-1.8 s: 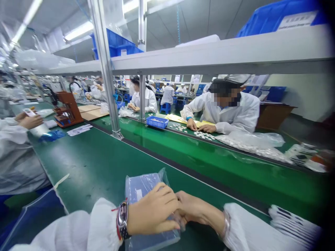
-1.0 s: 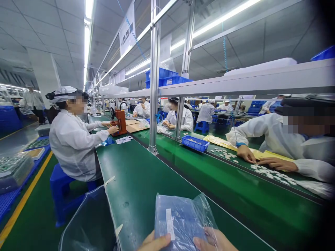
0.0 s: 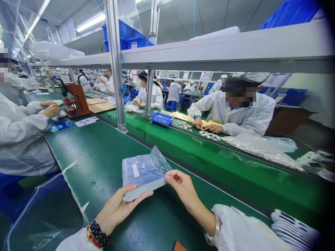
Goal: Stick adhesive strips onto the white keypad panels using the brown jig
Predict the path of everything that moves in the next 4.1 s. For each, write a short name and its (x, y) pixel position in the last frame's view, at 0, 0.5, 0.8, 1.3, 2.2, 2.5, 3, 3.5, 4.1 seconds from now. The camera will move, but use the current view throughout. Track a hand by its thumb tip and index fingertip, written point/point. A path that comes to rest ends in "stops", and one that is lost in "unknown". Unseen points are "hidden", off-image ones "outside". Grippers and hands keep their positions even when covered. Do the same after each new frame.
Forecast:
plastic-wrapped pack of blue strips: (145, 174) (144, 175) (147, 177) (144, 180) (144, 183) (145, 183) (156, 185) (157, 199) (158, 202)
left hand: (136, 186)/(136, 184) (142, 190)/(142, 180) (143, 191)/(143, 183) (142, 186)/(140, 181) (142, 186)/(142, 184) (140, 186)/(141, 184) (148, 177)/(147, 159) (180, 187)/(177, 189) (181, 187)/(177, 189)
right hand: (165, 175)/(166, 178) (154, 191)/(151, 196) (144, 203)/(137, 210) (168, 178)/(167, 188) (161, 178)/(164, 192) (164, 181)/(165, 194) (170, 181)/(172, 191) (177, 190)/(178, 196) (175, 185)/(179, 197)

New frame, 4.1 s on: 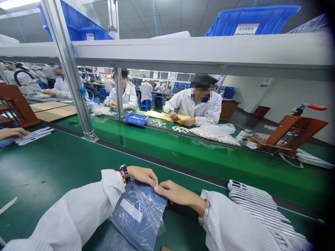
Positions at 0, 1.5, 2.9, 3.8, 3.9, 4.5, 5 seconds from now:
plastic-wrapped pack of blue strips: (139, 213) (144, 213) (142, 215) (141, 204) (142, 205) (143, 207) (142, 207)
left hand: (160, 187)/(157, 191) (160, 181)/(157, 184) (171, 183)/(167, 184) (164, 169)/(161, 170) (163, 168)/(161, 169) (165, 169)/(163, 170) (148, 176)/(145, 167)
right hand: (154, 188)/(159, 199) (153, 179)/(166, 185) (166, 205)/(172, 208) (167, 210)/(175, 216) (167, 213)/(175, 220) (165, 218)/(174, 222) (173, 196)/(174, 196)

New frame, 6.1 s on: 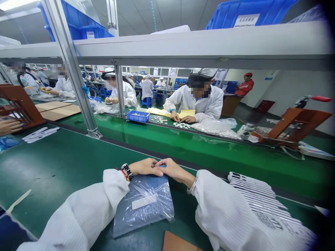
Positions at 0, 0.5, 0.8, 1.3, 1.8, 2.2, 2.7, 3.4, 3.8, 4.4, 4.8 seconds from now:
plastic-wrapped pack of blue strips: (145, 203) (144, 206) (144, 207) (144, 207) (144, 207) (146, 208) (145, 209) (145, 209) (145, 210) (148, 210) (150, 211)
left hand: (163, 175)/(161, 169) (160, 176)/(158, 176) (158, 176)/(159, 174) (159, 172)/(158, 173) (158, 174)/(157, 171) (159, 174)/(155, 169) (162, 191)/(158, 171) (162, 189)/(157, 176) stops
right hand: (153, 170)/(154, 170) (156, 172)/(157, 173) (156, 173)/(157, 173) (157, 173)/(157, 173) (156, 172)/(158, 174) (160, 168)/(160, 176) (163, 160)/(164, 171) (166, 168)/(160, 170) (160, 176)/(163, 172) (158, 173)/(164, 167) (160, 172)/(167, 168)

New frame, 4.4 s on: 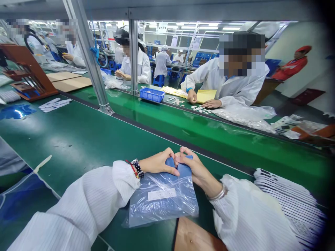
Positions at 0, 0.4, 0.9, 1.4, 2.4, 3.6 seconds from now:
plastic-wrapped pack of blue strips: (163, 193) (164, 194) (164, 195) (162, 191) (165, 168) (185, 169)
left hand: (180, 176)/(173, 161) (181, 176)/(173, 161) (182, 178)/(174, 161) (177, 165)/(166, 155) (139, 149)/(134, 148) (150, 167)/(146, 158)
right hand: (176, 159)/(182, 153) (179, 158)/(185, 154) (181, 154)/(185, 145) (190, 195)/(190, 192) (172, 142)/(166, 139) (182, 141)/(183, 143)

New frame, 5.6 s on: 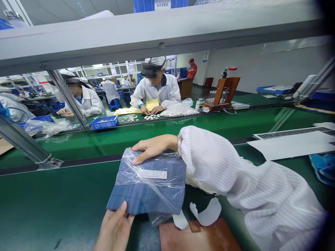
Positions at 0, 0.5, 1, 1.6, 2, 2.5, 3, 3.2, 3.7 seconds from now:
plastic-wrapped pack of blue strips: (150, 182) (151, 182) (155, 184) (157, 188) (148, 188) (135, 187) stops
right hand: (132, 164)/(136, 163) (133, 165)/(138, 163) (137, 168)/(139, 168) (138, 174)/(139, 172) (130, 173)/(129, 171) (116, 203)/(119, 195) (117, 225)/(126, 205) (121, 223)/(125, 206) (115, 223)/(123, 207)

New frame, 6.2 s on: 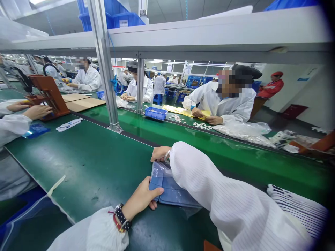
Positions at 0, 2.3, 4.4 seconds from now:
left hand: (164, 187)/(157, 184) (163, 190)/(158, 183) (155, 191)/(153, 190)

